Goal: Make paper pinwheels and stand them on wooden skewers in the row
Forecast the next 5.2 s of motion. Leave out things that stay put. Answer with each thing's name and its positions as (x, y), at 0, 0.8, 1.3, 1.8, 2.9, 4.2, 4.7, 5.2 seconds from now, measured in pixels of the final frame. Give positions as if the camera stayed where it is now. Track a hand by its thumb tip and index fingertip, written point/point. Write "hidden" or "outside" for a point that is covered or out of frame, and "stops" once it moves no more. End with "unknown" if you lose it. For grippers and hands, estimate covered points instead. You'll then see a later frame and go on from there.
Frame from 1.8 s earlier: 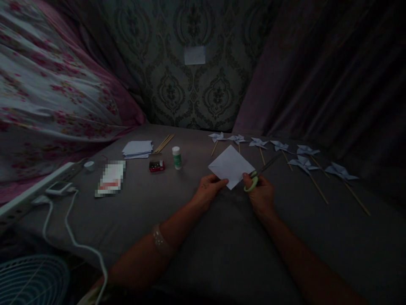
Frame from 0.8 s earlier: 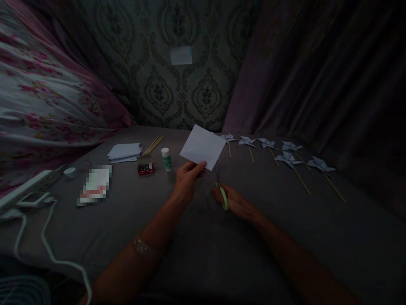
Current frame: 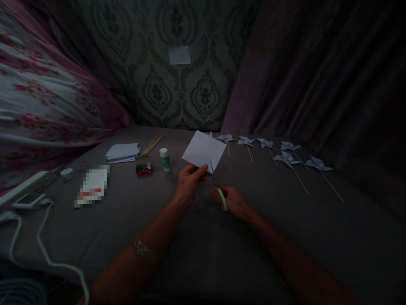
white paper square: (204, 151) (204, 149) (207, 149) (209, 151) (208, 151) (215, 156) (221, 163) (231, 170)
green-handled scissors: (217, 187) (218, 185) (219, 184) (219, 183) (219, 182) (240, 171) (246, 170) (244, 173)
left hand: (209, 166)/(207, 168) (209, 165)/(207, 167) (211, 167)/(210, 169) (213, 168)/(212, 170) (214, 168)/(211, 169) (219, 173)/(214, 170) (224, 179)/(221, 177) (199, 194)/(199, 198)
right hand: (208, 192)/(218, 202) (208, 191)/(218, 201) (210, 191)/(219, 200) (211, 189)/(220, 199) (212, 188)/(220, 199) (229, 172)/(229, 180) (232, 172)/(235, 181) (230, 177)/(234, 184)

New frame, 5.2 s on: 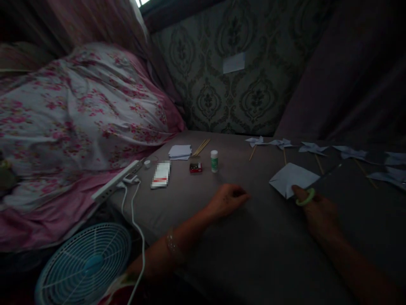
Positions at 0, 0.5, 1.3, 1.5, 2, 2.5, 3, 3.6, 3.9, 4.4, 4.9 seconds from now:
white paper square: (293, 180) (288, 181) (274, 173) (270, 174) (266, 173) (271, 172) (261, 165) (250, 162) stops
green-handled scissors: (313, 186) (309, 189) (301, 189) (308, 187) (299, 185) (300, 187) (294, 189) (266, 203) stops
left hand: (250, 198)/(249, 203) (229, 191)/(231, 191) (271, 191)/(266, 193) (267, 186)/(261, 183) (259, 173)/(252, 171) (268, 183)/(260, 182) (266, 183)/(259, 181) (256, 177)/(248, 173) stops
right hand: (291, 188)/(296, 197) (289, 189)/(297, 202) (281, 190)/(286, 201) (286, 187)/(292, 199) (278, 189)/(282, 195) (281, 187)/(285, 195) (275, 187)/(277, 194) (253, 207)/(265, 218) stops

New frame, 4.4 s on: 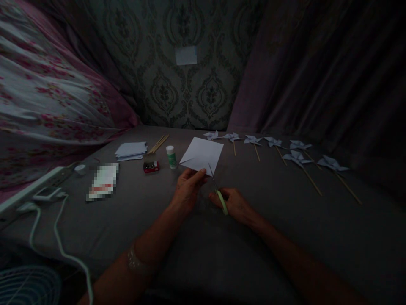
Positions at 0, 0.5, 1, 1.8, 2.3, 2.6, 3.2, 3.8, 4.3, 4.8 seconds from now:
white paper square: (202, 155) (202, 154) (202, 153) (204, 155) (193, 154) (209, 160) (220, 175) (219, 177) (219, 176) (224, 162)
green-handled scissors: (218, 190) (217, 189) (217, 188) (217, 187) (222, 191) (237, 178) (240, 180) (239, 180) (238, 180) (252, 172)
left hand: (208, 170)/(202, 169) (208, 170)/(201, 168) (208, 169)/(201, 168) (211, 172)/(203, 174) (203, 168)/(196, 167) (214, 175)/(208, 173) (160, 180)/(159, 178) (118, 191)/(105, 185) (124, 185)/(117, 181) (226, 175)/(222, 179)
right hand: (207, 197)/(220, 206) (207, 196)/(218, 207) (207, 195)/(220, 206) (208, 194)/(219, 204) (212, 193)/(217, 199) (224, 177)/(227, 185) (226, 182)/(233, 190) (225, 184)/(231, 191) (225, 184)/(232, 192) (235, 174)/(239, 183)

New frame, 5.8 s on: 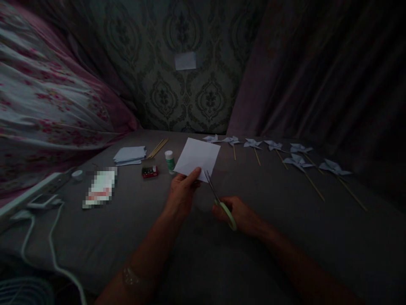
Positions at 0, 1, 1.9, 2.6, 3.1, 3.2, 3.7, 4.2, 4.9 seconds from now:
white paper square: (198, 158) (202, 162) (202, 160) (196, 158) (223, 183) (224, 183) (229, 168) (218, 154) (211, 155)
green-handled scissors: (218, 201) (219, 198) (219, 197) (219, 201) (252, 173) (251, 174) (257, 173) (247, 178) (224, 194)
left hand: (204, 169)/(197, 171) (206, 172)/(202, 179) (207, 172)/(203, 177) (201, 169)/(195, 171) (219, 188)/(217, 183) (220, 187)/(217, 183) (229, 183)/(222, 185) (222, 169)/(216, 170) (214, 169)/(211, 170)
right hand: (207, 212)/(222, 218) (207, 207)/(218, 216) (207, 204)/(220, 215) (210, 210)/(224, 215) (240, 175)/(236, 181) (237, 179)/(236, 184) (242, 174)/(244, 181) (237, 173)/(240, 185) (213, 199)/(222, 207)

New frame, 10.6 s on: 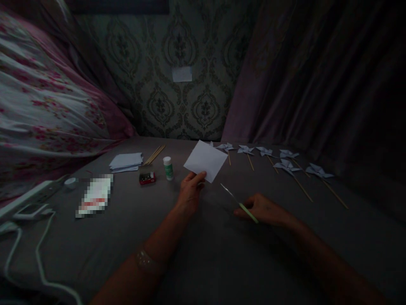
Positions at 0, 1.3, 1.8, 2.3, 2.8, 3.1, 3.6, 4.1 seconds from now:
white paper square: (206, 160) (224, 193) (226, 194) (226, 189) (226, 190) (226, 190) (228, 191) (230, 192)
green-handled scissors: (240, 204) (282, 196) (282, 196) (286, 195) stops
green and white glue stick: (168, 168) (168, 168) (168, 168) (168, 168) (168, 167) (167, 166) (217, 177) (227, 184)
left hand: (208, 173)/(203, 173) (214, 190)/(213, 182) (225, 206)/(229, 208) (227, 201)/(233, 200) (175, 167)/(168, 167) (173, 167)/(164, 164) (218, 181)/(216, 174) (232, 192)/(229, 184)
right hand: (233, 212)/(248, 219) (279, 200)/(286, 192) (286, 205)/(290, 207) (231, 198)/(227, 189) (224, 201)/(222, 191) (224, 201)/(223, 192) (227, 197)/(227, 181) (227, 196)/(226, 186)

